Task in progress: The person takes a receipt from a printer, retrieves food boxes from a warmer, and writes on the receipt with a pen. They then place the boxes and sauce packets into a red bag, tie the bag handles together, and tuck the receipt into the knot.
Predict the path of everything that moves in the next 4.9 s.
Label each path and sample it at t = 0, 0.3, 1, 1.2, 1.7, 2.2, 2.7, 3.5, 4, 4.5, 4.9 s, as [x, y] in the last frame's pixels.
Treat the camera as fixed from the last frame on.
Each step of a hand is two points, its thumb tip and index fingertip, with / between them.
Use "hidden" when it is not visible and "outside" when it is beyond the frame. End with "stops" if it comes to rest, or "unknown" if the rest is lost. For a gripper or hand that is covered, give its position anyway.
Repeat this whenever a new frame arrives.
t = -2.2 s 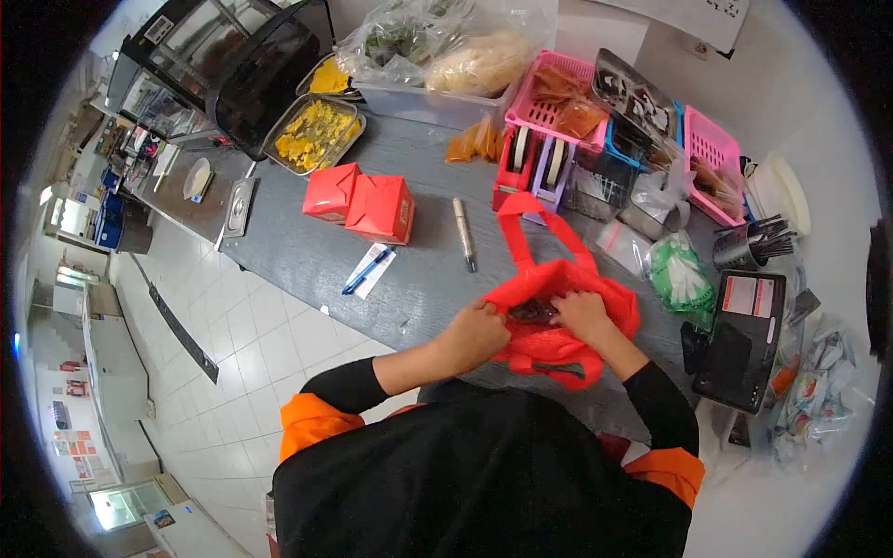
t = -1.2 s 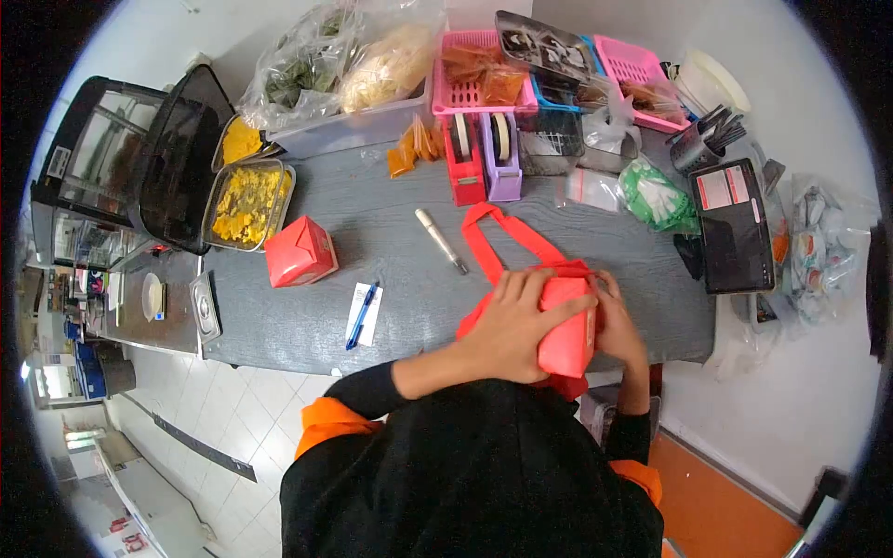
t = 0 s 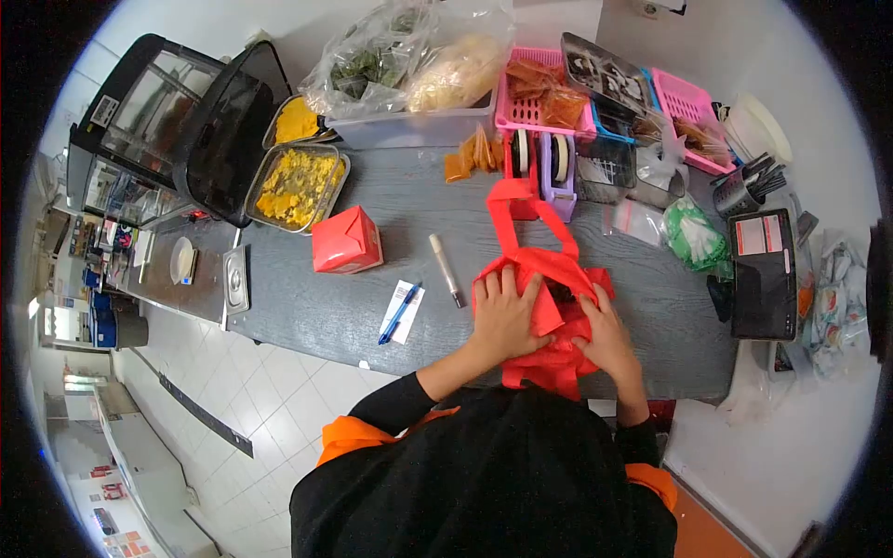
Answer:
red tote bag: [547, 318] [540, 310] [550, 308] [552, 295] [563, 293] [576, 295] [589, 305] [618, 303] [618, 292] [636, 304] [636, 304]
red food box: [530, 307] [532, 317] [532, 317] [532, 317] [532, 317] [532, 317] [570, 338] [686, 384] hidden hidden hidden
red food box: [346, 241] [346, 241] [488, 254] [595, 293] [608, 292] [602, 291] [617, 302] [620, 289] hidden hidden hidden
short white receipt: [402, 311] [402, 311] [402, 311] [402, 311] [402, 311] [402, 311] [402, 311] [402, 311] [402, 311] [403, 316] [477, 353]
blue pen: [400, 312] [400, 312] [400, 312] [400, 312] [400, 312] [400, 312] [400, 312] [400, 312] [408, 296] [362, 287] [364, 291]
left hand: [544, 337]/[540, 271] [464, 306]/[470, 256] [487, 303]/[458, 225] [594, 328]/[590, 261] [632, 322]/[638, 254] [531, 192]/[513, 180] [506, 109]/[496, 120] [369, 261]/[434, 51] [406, 306]/[394, 286] [369, 298]/[362, 292] [477, 212]/[470, 198]
right hand: [582, 332]/[584, 297] [592, 309]/[594, 278] [602, 300]/[600, 264] [608, 306]/[609, 254] [643, 295]/[633, 263] [616, 350]/[651, 324] [733, 416]/[714, 368] [850, 341]/[837, 279] [810, 410]/[825, 398] [411, 337]/[407, 322] [486, 367]/[486, 356]

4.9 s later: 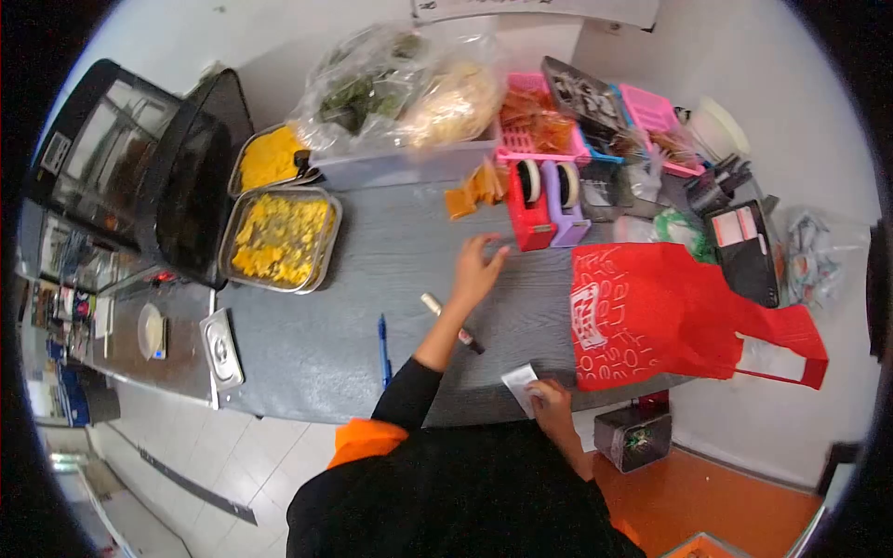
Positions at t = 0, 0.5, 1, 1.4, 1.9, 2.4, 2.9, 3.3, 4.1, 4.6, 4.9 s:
red tote bag: [653, 314] [653, 314] [624, 303] [589, 295] [589, 307] [570, 302] [585, 307] [598, 302] [584, 324] [606, 314] [616, 319]
red food box: hidden hidden [634, 307] hidden hidden hidden hidden hidden [610, 287] hidden hidden
short white receipt: [523, 388] [790, 434] [635, 339] [633, 325] [631, 311] [615, 297] [617, 304] [630, 306] [620, 314] [614, 307] [611, 303]
left hand: [507, 250]/[494, 236] [543, 251]/[543, 250] [544, 216]/[559, 212] [690, 370]/[673, 373] [603, 279]/[597, 273] [580, 255]/[577, 248] [603, 281]/[610, 263] [536, 209]/[528, 208] [520, 237]/[515, 240] [538, 242]/[542, 250] [536, 240]/[538, 245]
right hand: [532, 399]/[531, 388] [788, 439]/[812, 433] [640, 370]/[631, 361] [595, 373]/[583, 366] [634, 319]/[640, 287] [620, 320]/[618, 299] [626, 330]/[625, 304] [642, 335]/[636, 315] [610, 390]/[616, 352] [614, 407]/[605, 389] [616, 402]/[613, 382]

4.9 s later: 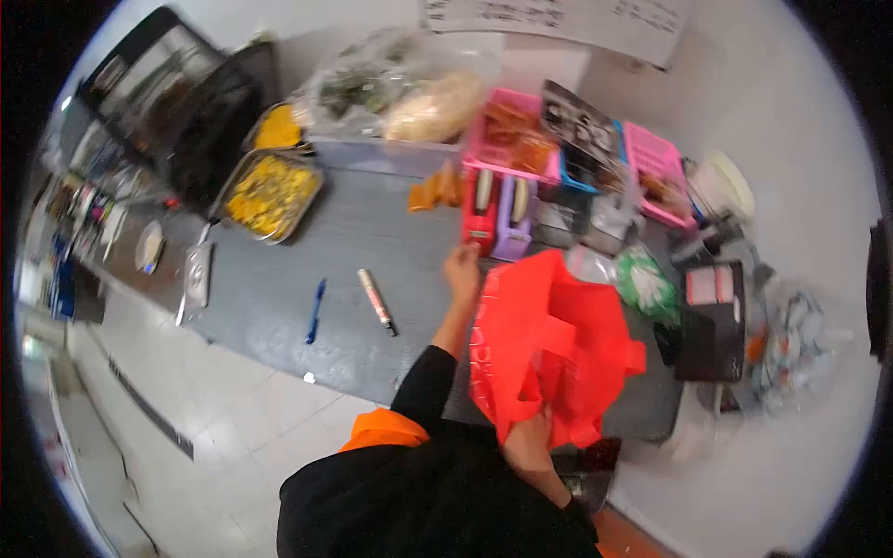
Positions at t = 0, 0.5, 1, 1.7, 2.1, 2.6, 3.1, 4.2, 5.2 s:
red tote bag: [551, 349] [535, 352] [530, 349] [522, 362] [513, 361] [505, 376] [535, 377] [547, 332] [558, 378]
red food box: [546, 376] [545, 375] [539, 374] [549, 367] [541, 372] [530, 377] [530, 397] [544, 357] hidden
red food box: hidden hidden hidden hidden hidden [519, 332] [521, 347] [544, 318] hidden
short white receipt: [527, 320] [527, 314] [522, 318] [522, 347] [517, 361] [522, 343] [526, 364] [541, 329] hidden
left hand: [474, 245]/[477, 251] [477, 243]/[478, 251] [443, 230]/[455, 232] [498, 372]/[499, 377] [496, 372]/[484, 380] [470, 396]/[455, 381] [409, 388]/[409, 373] [319, 363]/[311, 249] [588, 399]/[602, 358]
right hand: [506, 422]/[513, 403] [506, 408]/[509, 395] [493, 411]/[497, 389] [519, 398]/[520, 375] [519, 396]/[519, 378] [487, 437]/[519, 386] [619, 440]/[620, 423] [753, 418]/[788, 345] [599, 370]/[599, 348]

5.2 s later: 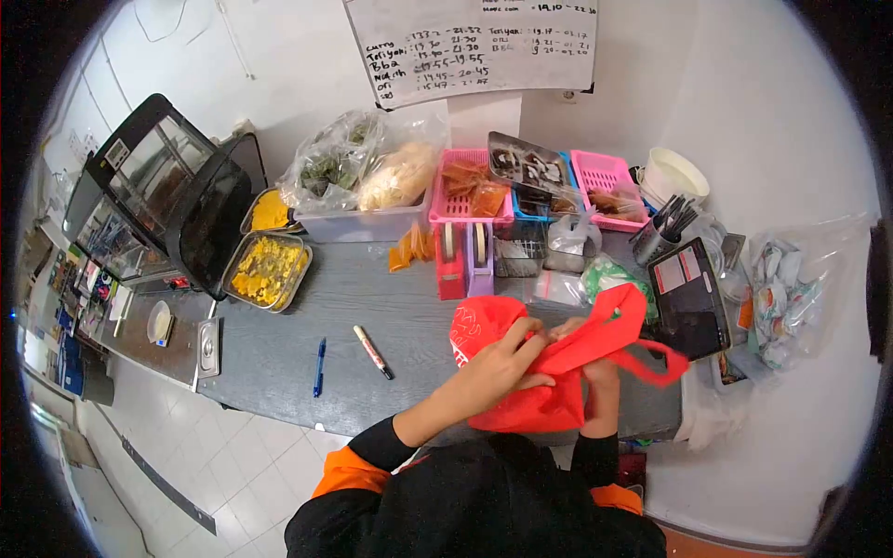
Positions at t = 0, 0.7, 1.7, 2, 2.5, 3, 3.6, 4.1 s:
red tote bag: [519, 365] [510, 369] [497, 364] [478, 362] [481, 375] [489, 372] [489, 381] [485, 363]
left hand: [551, 379]/[552, 339] [503, 292]/[524, 278] [482, 355]/[475, 348] [415, 309]/[417, 310] [438, 371]/[436, 372] [522, 460]/[504, 451] [442, 481]/[449, 460] [506, 287]/[465, 257]
right hand: [556, 353]/[552, 334] [530, 352]/[520, 326] [523, 254]/[540, 223] [540, 270]/[538, 235] [546, 260]/[547, 230] [497, 207]/[507, 195] [532, 185]/[537, 173] [505, 365]/[550, 258]

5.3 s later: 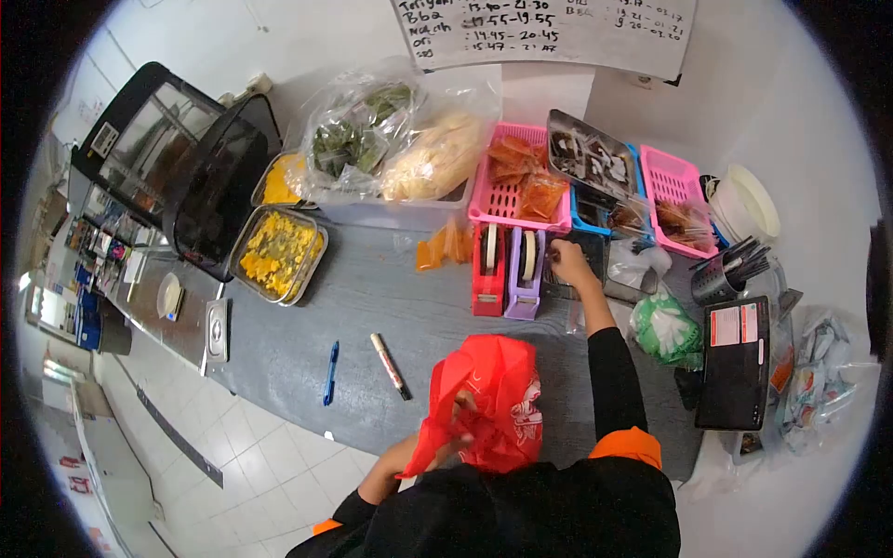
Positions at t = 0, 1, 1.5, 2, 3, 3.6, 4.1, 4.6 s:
red tote bag: [484, 402] [490, 438] [485, 448] [498, 428] hidden [537, 517] [514, 451] [497, 418]
thin white zip tie: hidden [476, 365] [472, 419] hidden hidden hidden hidden hidden
long white printed receipt: hidden hidden hidden hidden hidden hidden [536, 549] [543, 440]
left hand: [474, 433]/[472, 409] [472, 447]/[477, 434] [469, 445]/[475, 435] [469, 421]/[474, 400] outside [643, 511]/[646, 501] [497, 426]/[490, 422] [501, 440]/[503, 424]
right hand: [554, 257]/[548, 251] [506, 366]/[500, 359] [495, 425]/[489, 416] [504, 433]/[501, 421] unknown

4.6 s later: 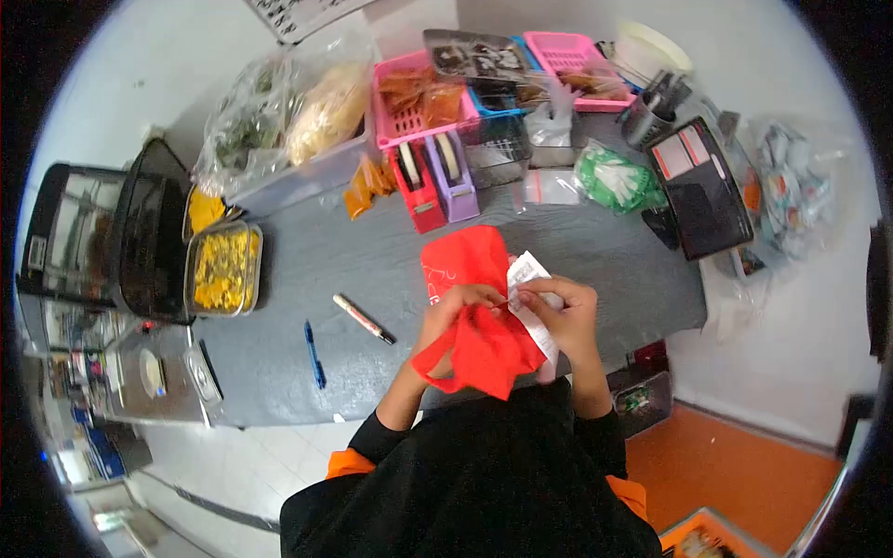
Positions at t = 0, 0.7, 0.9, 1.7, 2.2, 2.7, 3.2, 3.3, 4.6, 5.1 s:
red tote bag: [474, 300] [483, 278] [483, 276] [486, 276] [482, 277] [477, 278] [482, 277] [480, 280] [486, 268] [479, 268]
left hand: [489, 321]/[484, 305] [503, 307]/[493, 291] [501, 312]/[493, 300] [496, 317]/[488, 298] [493, 320]/[485, 298] [484, 322]/[473, 296] [500, 313]/[490, 291] [499, 316]/[488, 295] [518, 295]/[507, 276] [507, 299]/[489, 297]
right hand: [523, 300]/[522, 285] [521, 286]/[520, 272] [523, 286]/[521, 268] [520, 297]/[518, 276] [510, 297]/[510, 277] [509, 300]/[508, 281] [525, 295]/[522, 279] [523, 298]/[521, 280] [527, 292]/[536, 267] [523, 295]/[543, 292]

